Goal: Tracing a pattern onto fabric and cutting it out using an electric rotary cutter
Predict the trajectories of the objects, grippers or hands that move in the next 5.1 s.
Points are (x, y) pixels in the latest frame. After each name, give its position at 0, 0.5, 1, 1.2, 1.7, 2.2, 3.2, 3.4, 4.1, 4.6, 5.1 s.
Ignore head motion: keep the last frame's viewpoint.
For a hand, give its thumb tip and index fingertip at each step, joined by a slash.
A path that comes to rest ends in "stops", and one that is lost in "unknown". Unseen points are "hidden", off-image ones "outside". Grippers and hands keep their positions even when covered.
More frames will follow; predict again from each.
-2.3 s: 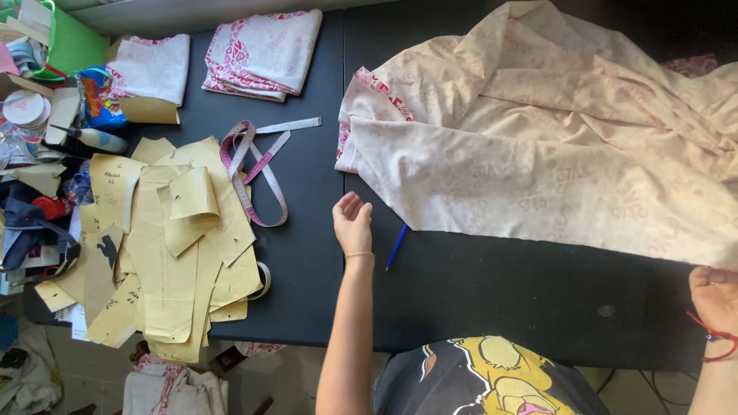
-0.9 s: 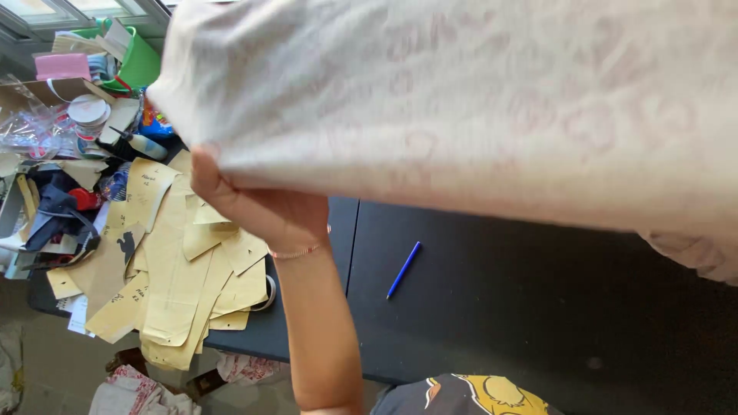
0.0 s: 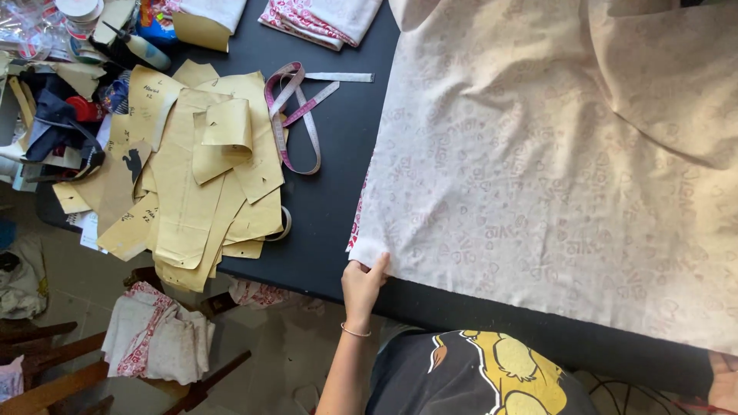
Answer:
pale pink printed fabric: (565, 161) (542, 173) (539, 172) (532, 177) (519, 170) (533, 183) (455, 130) stops
blue pen: hidden hidden hidden hidden (337, 286) (512, 296) (346, 214) (349, 206) (338, 210) (344, 237) (416, 250)
tan paper sleeve pattern: (258, 156) (258, 156) (258, 156) (258, 156) (258, 156) (258, 156) (258, 156) (258, 156) (250, 134) (219, 129) (397, 222)
left hand: (384, 254)/(372, 261) (364, 269)/(360, 286) (357, 260)/(347, 262) (383, 223)/(374, 227) (379, 228)/(358, 231) (344, 268)/(334, 274) (282, 179)/(279, 162) (239, 133)/(238, 119) (258, 170)/(250, 150) (223, 165)/(216, 155) (395, 243)/(389, 245)

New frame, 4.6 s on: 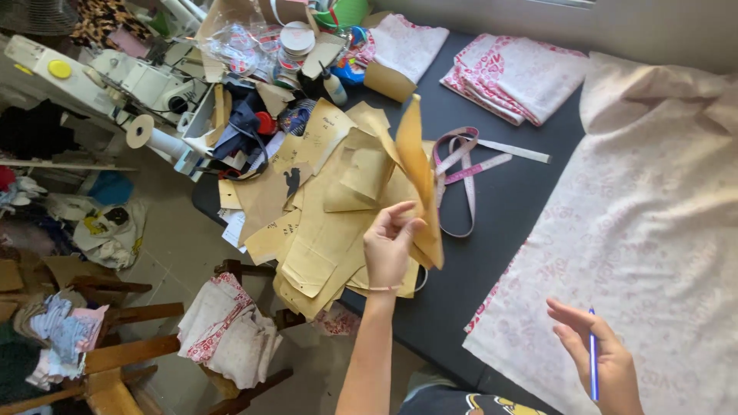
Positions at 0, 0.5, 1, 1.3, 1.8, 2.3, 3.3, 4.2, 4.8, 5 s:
blue pen: (594, 355) (637, 383) outside outside outside (732, 381) outside (671, 357) (528, 267) (547, 241)
tan paper sleeve pattern: (420, 184) (568, 323) outside (686, 351) (629, 334) (617, 321) (616, 311) (618, 303) stops
left hand: (424, 222)/(417, 210) (568, 349)/(557, 347) (697, 355)/(698, 357) (592, 362)/(583, 368) (545, 315)/(540, 321) (505, 315)/(505, 311) outside/(587, 398) (567, 339)/(567, 294) (552, 336)/(557, 312) (556, 332)/(562, 286)
right hand: (560, 331)/(554, 309) (609, 359)/(635, 330) outside outside outside (715, 355)/outside outside/(650, 385) (641, 330)/(618, 324) (511, 275)/(509, 270) (531, 251)/(529, 245)

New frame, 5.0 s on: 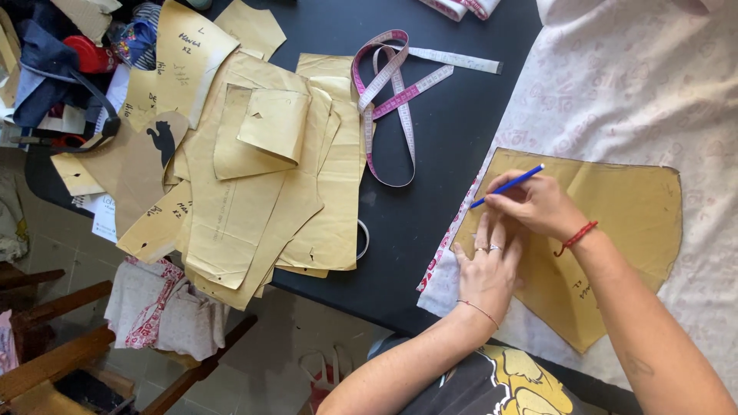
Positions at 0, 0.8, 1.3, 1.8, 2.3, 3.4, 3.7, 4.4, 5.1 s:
blue pen: (507, 186) (590, 162) (733, 192) (711, 225) (700, 328) (600, 329) (511, 286) (718, 381) outside
left hand: (516, 279)/(523, 232) (524, 289)/(533, 215) (546, 256)/(575, 216) (628, 258)/(665, 209) (648, 274)/(655, 264) (500, 259)/(505, 260) (471, 254)/(480, 258) (512, 299)/(543, 300) (560, 305)/(608, 251)
right hand: (489, 200)/(486, 192) (570, 159)/(575, 153) (719, 179)/(722, 180) (714, 216)/(722, 208) (701, 317)/(712, 312) (592, 332)/(592, 323) (506, 294)/(501, 286) (720, 365)/(698, 386) (673, 301)/(659, 294)

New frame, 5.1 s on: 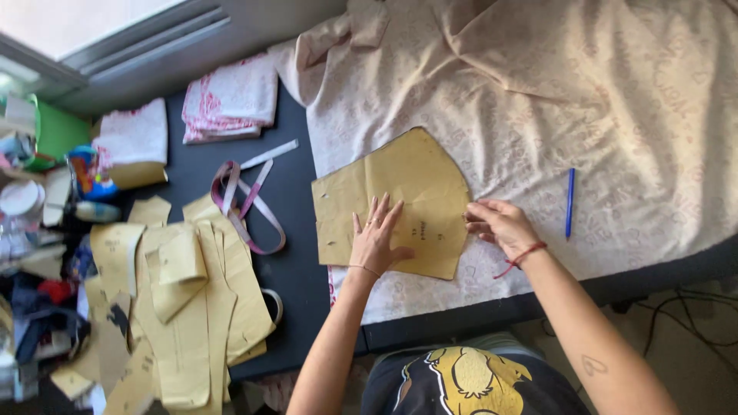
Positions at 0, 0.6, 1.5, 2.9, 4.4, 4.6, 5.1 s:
tan paper sleeve pattern: (394, 207) (533, 299) outside hidden hidden hidden hidden
green electric rotary cutter: hidden outside outside outside (514, 384) (504, 375) (492, 348)
left hand: (410, 258)/(401, 203) (476, 286)/(448, 218) outside (477, 322)/(476, 306) (446, 314)/(451, 300) (446, 315)/(451, 300) (440, 314)/(442, 306)
right hand: (466, 206)/(473, 207) outside outside outside (486, 377)/(502, 368) (476, 368)/(487, 362) (465, 338)/(474, 339)

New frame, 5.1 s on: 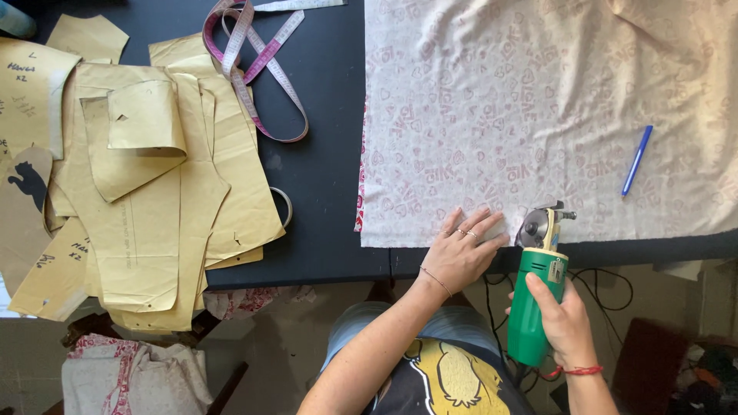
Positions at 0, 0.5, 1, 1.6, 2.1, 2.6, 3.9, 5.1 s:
green electric rotary cutter: (537, 290) (557, 249) (600, 207) (637, 155) (638, 95) (617, 39) outside (393, 26)
left hand: (496, 248)/(505, 240) (496, 246)/(506, 238) (500, 243)/(514, 235) (513, 246)/(519, 232) (506, 226)/(512, 223) (510, 215)/(513, 217) (513, 214)/(507, 219) (501, 227)/(498, 223)
right hand: (529, 277)/(528, 279) (549, 234)/(544, 239) (585, 197)/(579, 199) (611, 150)/(609, 152) (604, 95)/(600, 102) (589, 52)/(587, 56) (585, 15)/(550, 18) (428, 59)/(417, 44)

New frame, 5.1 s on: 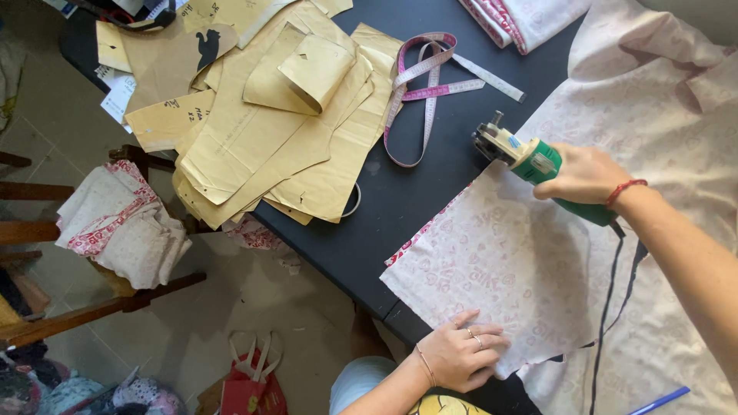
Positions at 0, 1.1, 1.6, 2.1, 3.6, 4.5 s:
pale pink printed fabric: (634, 231) (618, 278) (606, 273) (611, 273) (568, 213) (556, 218)
green electric rotary cutter: (542, 167) outside (545, 407) (517, 357) (405, 309) (409, 249)
left hand: (493, 365)/(493, 360) (475, 377)/(482, 376) (472, 377)/(482, 375) (469, 376)/(480, 379) (391, 238)/(382, 226) (371, 231)/(365, 234)
right hand: (543, 196)/(543, 177) outside outside/(540, 399) (506, 385)/(514, 363) (385, 296)/(405, 300) (399, 225)/(399, 242)

